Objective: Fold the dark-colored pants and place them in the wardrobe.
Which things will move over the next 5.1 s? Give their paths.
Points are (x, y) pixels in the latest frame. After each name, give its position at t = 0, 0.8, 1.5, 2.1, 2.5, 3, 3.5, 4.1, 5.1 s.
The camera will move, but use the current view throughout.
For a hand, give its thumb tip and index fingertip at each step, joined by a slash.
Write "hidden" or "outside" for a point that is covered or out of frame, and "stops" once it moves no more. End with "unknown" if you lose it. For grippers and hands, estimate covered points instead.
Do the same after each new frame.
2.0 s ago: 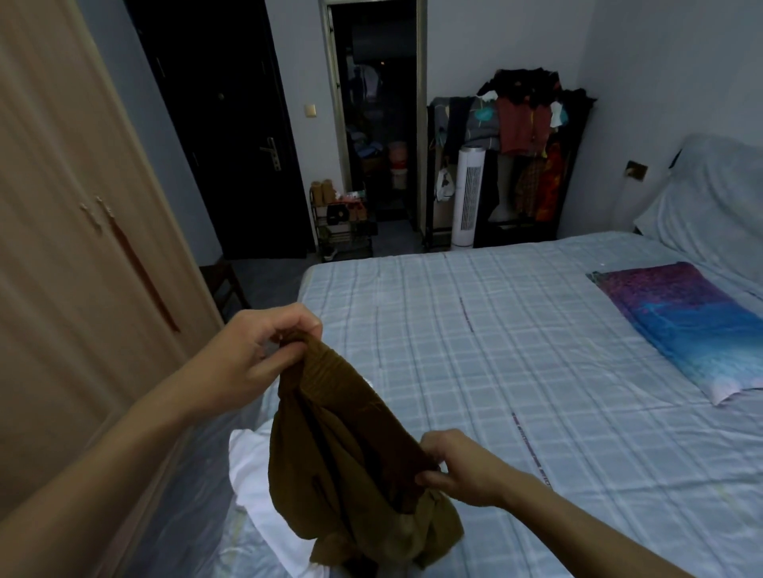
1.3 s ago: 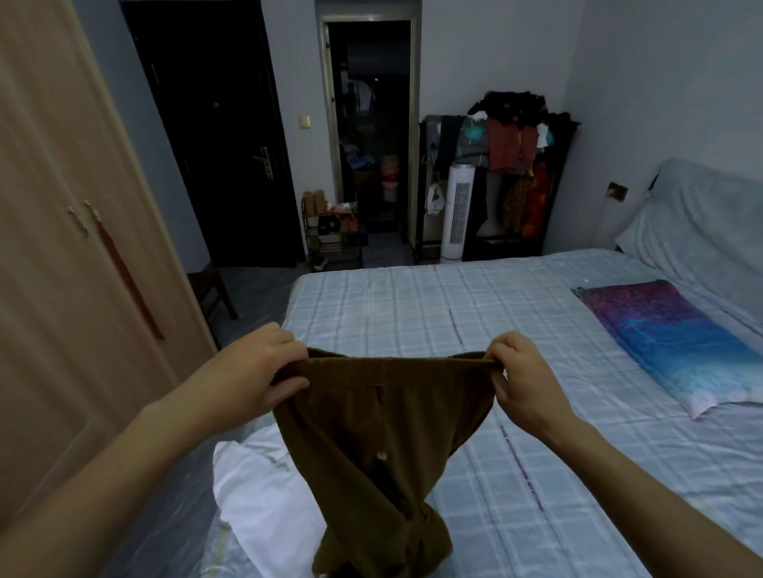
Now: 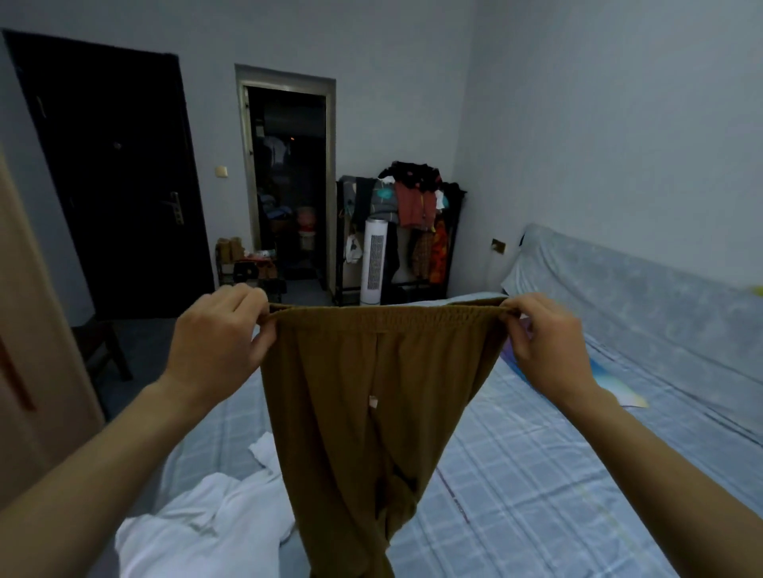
olive-brown pants: (364, 435) outside (483, 461) (392, 396) (371, 409) (375, 410) (392, 421) (394, 412) (527, 459)
right hand: (508, 317)/(502, 313) outside (592, 292)/(591, 293) (460, 306)/(458, 297) (426, 337)/(426, 334) (398, 348)/(402, 349) (379, 350)/(380, 351) (394, 351)/(389, 345) (541, 323)/(537, 303)

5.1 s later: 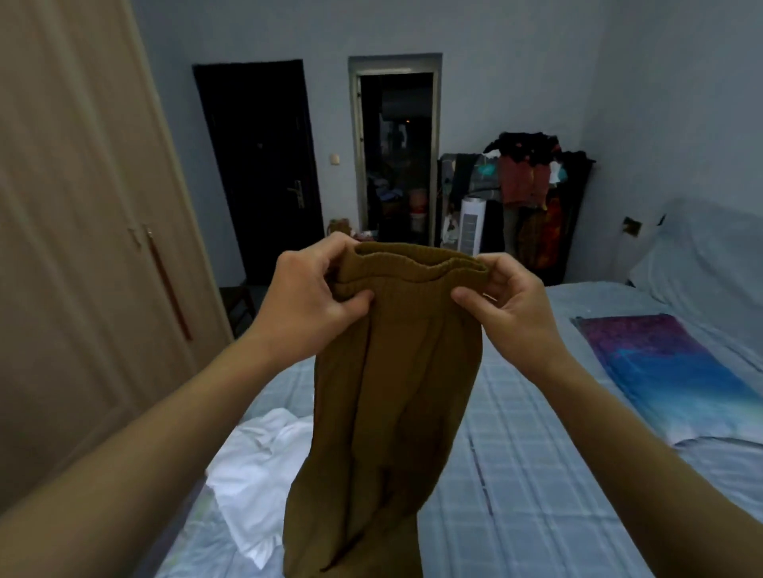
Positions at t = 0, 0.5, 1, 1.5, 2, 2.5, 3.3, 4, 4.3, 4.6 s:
olive-brown pants: (387, 417) outside hidden outside (369, 393) (392, 346) (395, 380) (391, 440) (395, 480) (398, 505)
left hand: (378, 296)/(374, 264) (202, 314)/(177, 269) unknown
right hand: (455, 290)/(460, 270) (384, 276)/(389, 241) unknown

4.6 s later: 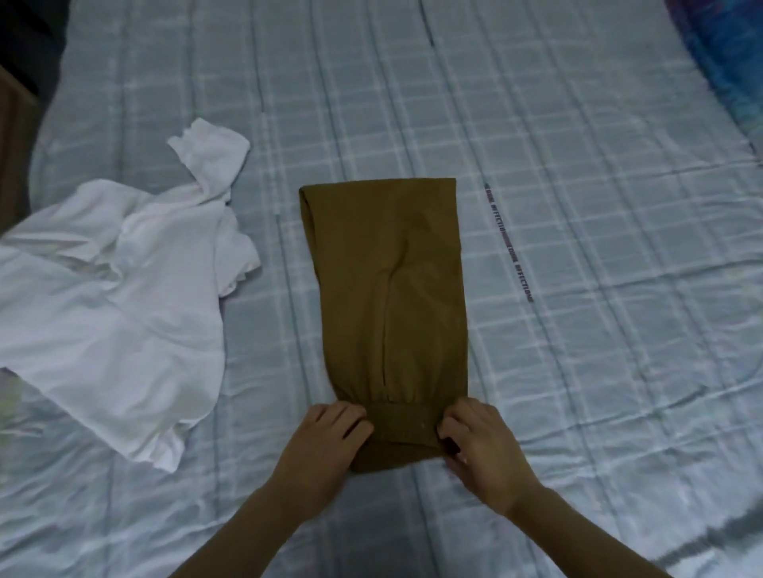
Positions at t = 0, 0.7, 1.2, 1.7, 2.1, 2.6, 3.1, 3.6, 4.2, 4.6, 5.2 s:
olive-brown pants: (390, 319) (389, 323) (387, 296) (391, 275) (394, 284) (395, 347) (395, 381) (393, 381) (394, 393) stops
left hand: (342, 464)/(368, 435) (371, 360)/(357, 321) (370, 258)/(360, 232) (348, 208)/(345, 174) (334, 206)/(339, 198) (325, 338)/(339, 315) (310, 485)/(341, 454) (393, 382)/(385, 337) (374, 337)/(364, 303) (377, 343)/(374, 323) (377, 332)/(374, 319)
right hand: (446, 460)/(444, 443) (411, 347)/(426, 305) (394, 257)/(405, 226) (406, 205)/(404, 174) (421, 206)/(420, 196) (459, 306)/(450, 304) (466, 446)/(446, 438) (408, 383)/(415, 339) (415, 341)/(418, 306) (415, 344)/(411, 321) (418, 327)/(415, 320)

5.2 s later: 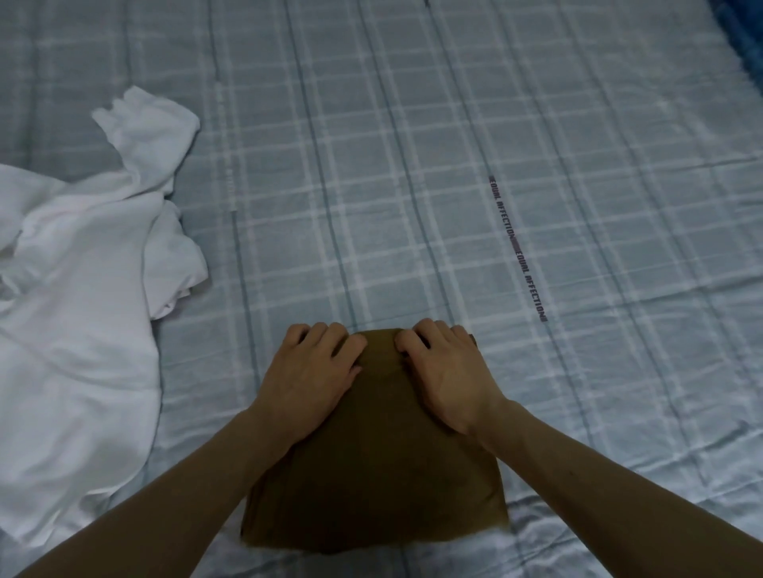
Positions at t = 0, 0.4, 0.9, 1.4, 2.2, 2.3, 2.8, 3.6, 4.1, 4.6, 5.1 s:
olive-brown pants: (377, 447) (376, 457) (68, 351) hidden hidden hidden hidden hidden hidden hidden hidden
left hand: (356, 361)/(352, 344) (341, 370)/(348, 354) unknown
right hand: (408, 357)/(403, 345) (420, 378)/(412, 354) unknown

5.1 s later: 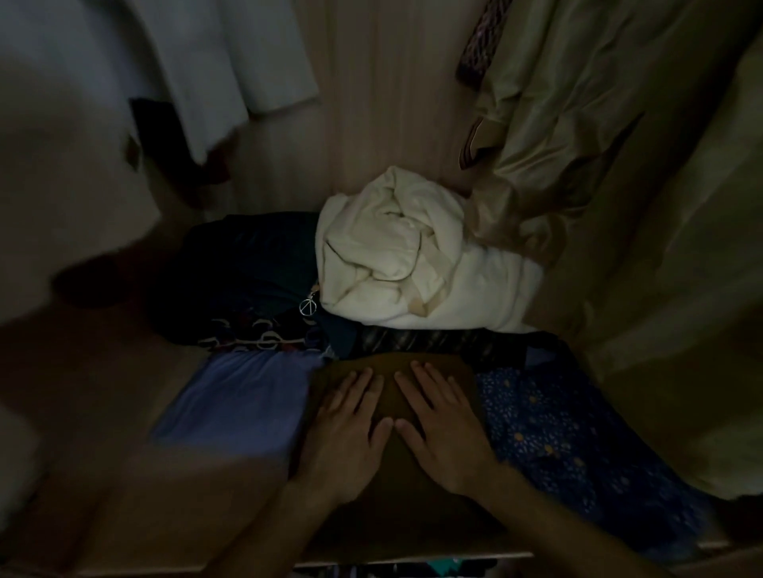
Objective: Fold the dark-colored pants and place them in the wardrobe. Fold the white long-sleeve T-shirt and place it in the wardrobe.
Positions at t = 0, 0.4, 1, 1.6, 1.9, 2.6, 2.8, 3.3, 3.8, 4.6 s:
olive-brown pants: (393, 459) (392, 456) (393, 440) (393, 447) (387, 448) (387, 448) (387, 448) hidden hidden hidden
left hand: (390, 420)/(380, 374) (388, 424)/(379, 389) (388, 446)/(390, 409) (396, 500)/(382, 449) outside unknown
right hand: (397, 417)/(401, 374) (403, 424)/(405, 377) (398, 449)/(406, 403) (431, 521)/(435, 444) outside/(472, 542) unknown

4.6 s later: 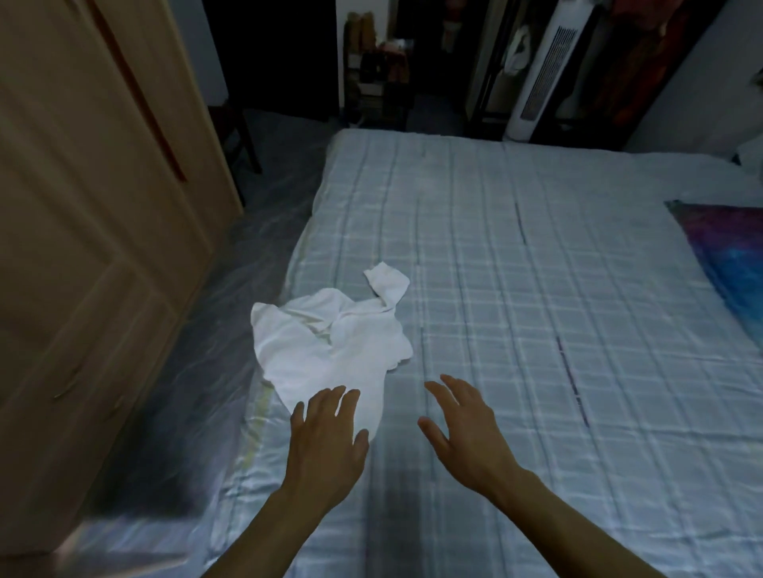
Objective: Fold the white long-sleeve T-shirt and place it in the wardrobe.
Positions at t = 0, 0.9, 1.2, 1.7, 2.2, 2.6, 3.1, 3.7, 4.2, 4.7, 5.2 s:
white long-sleeve T-shirt with black print: (334, 346) (334, 346) (333, 352) (336, 331) (402, 340) (537, 387) (590, 369) (511, 392) (495, 441) (493, 435) (511, 430)
left hand: (363, 438)/(354, 401) (371, 460)/(352, 428) (348, 457)/(348, 434) (330, 372)/(329, 361) (370, 317)/(392, 300) (498, 299)/(530, 285) (572, 208)/(600, 218) (607, 254)/(626, 269) (594, 327)/(608, 335) (485, 371)/(489, 364) (444, 346)/(452, 352)
right hand: (422, 416)/(427, 385) (367, 432)/(361, 397) (367, 443)/(364, 415) (375, 356)/(372, 357) (495, 287)/(484, 291) (751, 246)/(731, 244) outside (725, 305)/(720, 309) (593, 342)/(598, 352) (671, 315)/(649, 317) (736, 324)/(723, 329)

